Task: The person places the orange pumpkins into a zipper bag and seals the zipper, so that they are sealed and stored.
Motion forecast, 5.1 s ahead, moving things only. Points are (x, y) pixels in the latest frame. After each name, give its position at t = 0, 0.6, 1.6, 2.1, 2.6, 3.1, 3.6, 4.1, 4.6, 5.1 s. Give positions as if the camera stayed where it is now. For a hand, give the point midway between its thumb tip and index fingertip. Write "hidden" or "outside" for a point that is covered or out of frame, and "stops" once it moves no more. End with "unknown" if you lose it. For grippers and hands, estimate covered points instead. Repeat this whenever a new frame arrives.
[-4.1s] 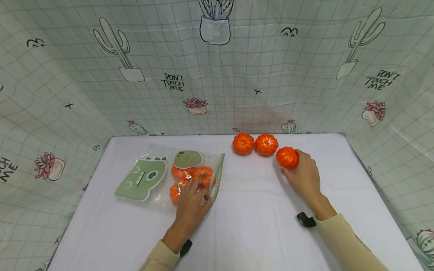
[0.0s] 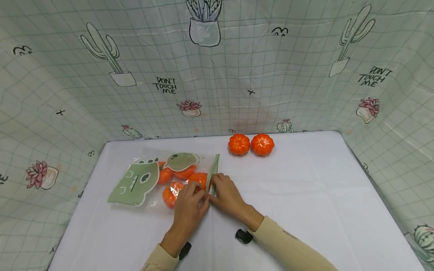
small orange pumpkin: (262, 145) (262, 145) (262, 145) (262, 145) (261, 145) (261, 150) (239, 173) (221, 186) (211, 185) (210, 187)
right hand: (210, 186) (211, 185) (261, 150) (265, 144) (264, 144) (263, 150) (243, 173) (223, 185) (214, 185) (217, 187)

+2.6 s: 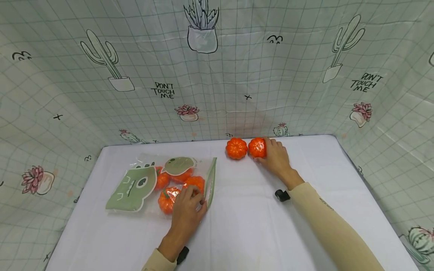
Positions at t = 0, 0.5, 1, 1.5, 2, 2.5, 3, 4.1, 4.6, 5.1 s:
small orange pumpkin: (258, 148) (258, 153) (236, 176) (218, 190) (208, 189) (208, 191) (200, 191) (188, 194) stops
right hand: (261, 148) (260, 154) (240, 176) (221, 189) (212, 189) (214, 190) (210, 192) (212, 191) (238, 164) (242, 152)

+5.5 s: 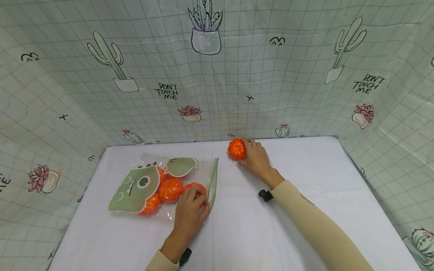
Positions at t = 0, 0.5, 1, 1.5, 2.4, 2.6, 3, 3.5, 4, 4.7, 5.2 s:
small orange pumpkin: (238, 149) (238, 150) (232, 170) (221, 190) (209, 186) (210, 187) (207, 183) (205, 181) (202, 177) (200, 173) (200, 173)
right hand: (241, 150) (241, 151) (236, 171) (225, 190) (215, 186) (215, 188) (216, 185) (216, 182) (217, 179) (222, 179) (228, 184)

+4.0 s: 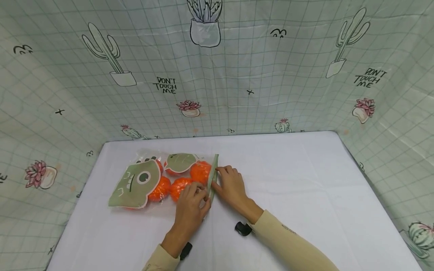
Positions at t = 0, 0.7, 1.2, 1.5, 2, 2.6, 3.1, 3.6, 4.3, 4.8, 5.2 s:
left hand: (210, 198) (212, 198) (214, 200) (214, 202) (213, 213) (208, 216) (208, 216) (208, 215) (209, 213) stops
right hand: (217, 175) (222, 175) (227, 180) (228, 182) (231, 184) (231, 189) (221, 197) (215, 205) (211, 209) stops

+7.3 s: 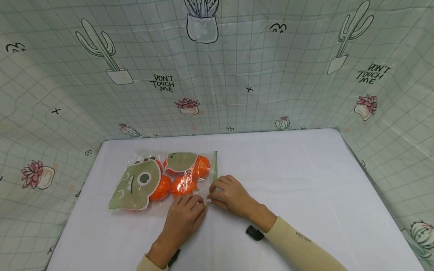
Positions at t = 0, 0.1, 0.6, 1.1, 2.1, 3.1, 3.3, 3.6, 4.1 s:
right hand: (212, 198) (212, 197) (212, 196) (213, 193) (216, 175) (220, 161) (220, 158) (222, 154) (224, 151)

